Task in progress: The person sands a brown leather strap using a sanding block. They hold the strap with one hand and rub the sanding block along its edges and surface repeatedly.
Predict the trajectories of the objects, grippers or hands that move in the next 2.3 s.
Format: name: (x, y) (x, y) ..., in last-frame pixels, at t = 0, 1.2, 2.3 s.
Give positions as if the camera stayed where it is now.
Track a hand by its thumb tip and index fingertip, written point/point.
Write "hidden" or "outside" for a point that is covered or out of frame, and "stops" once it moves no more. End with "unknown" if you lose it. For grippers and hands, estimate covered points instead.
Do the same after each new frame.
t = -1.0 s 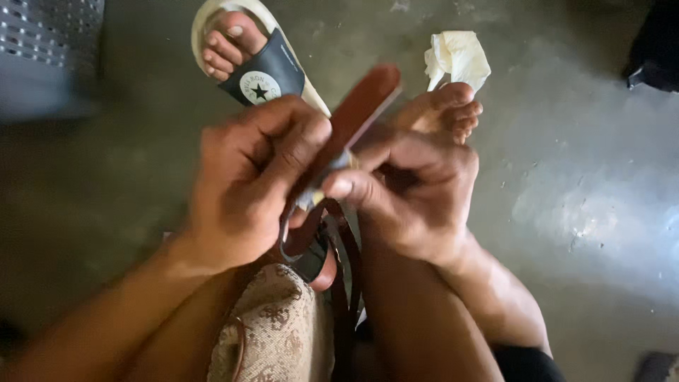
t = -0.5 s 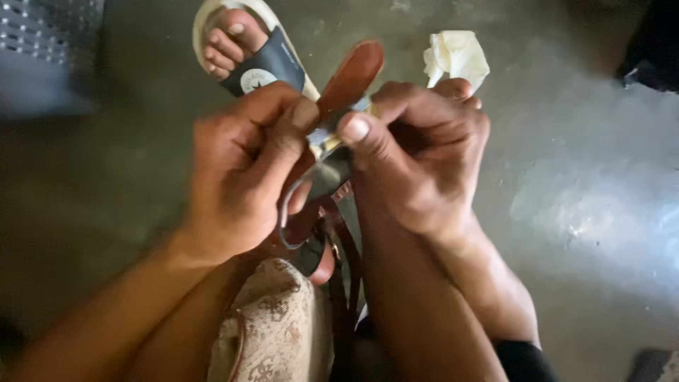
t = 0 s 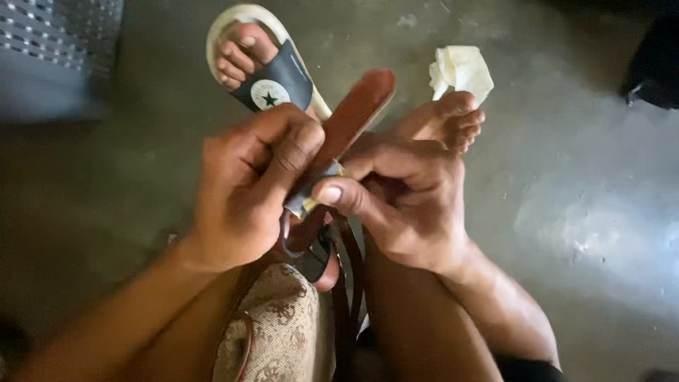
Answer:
brown leather strap: (332, 143) (330, 130) (337, 154)
small gray and yellow sanding block: (313, 191) (314, 177) (314, 201)
left hand: (307, 122)/(309, 160) (314, 120)/(305, 171) (321, 136)/(315, 183)
right hand: (329, 159)/(348, 176) (331, 164)/(334, 168) (326, 184)/(331, 186)

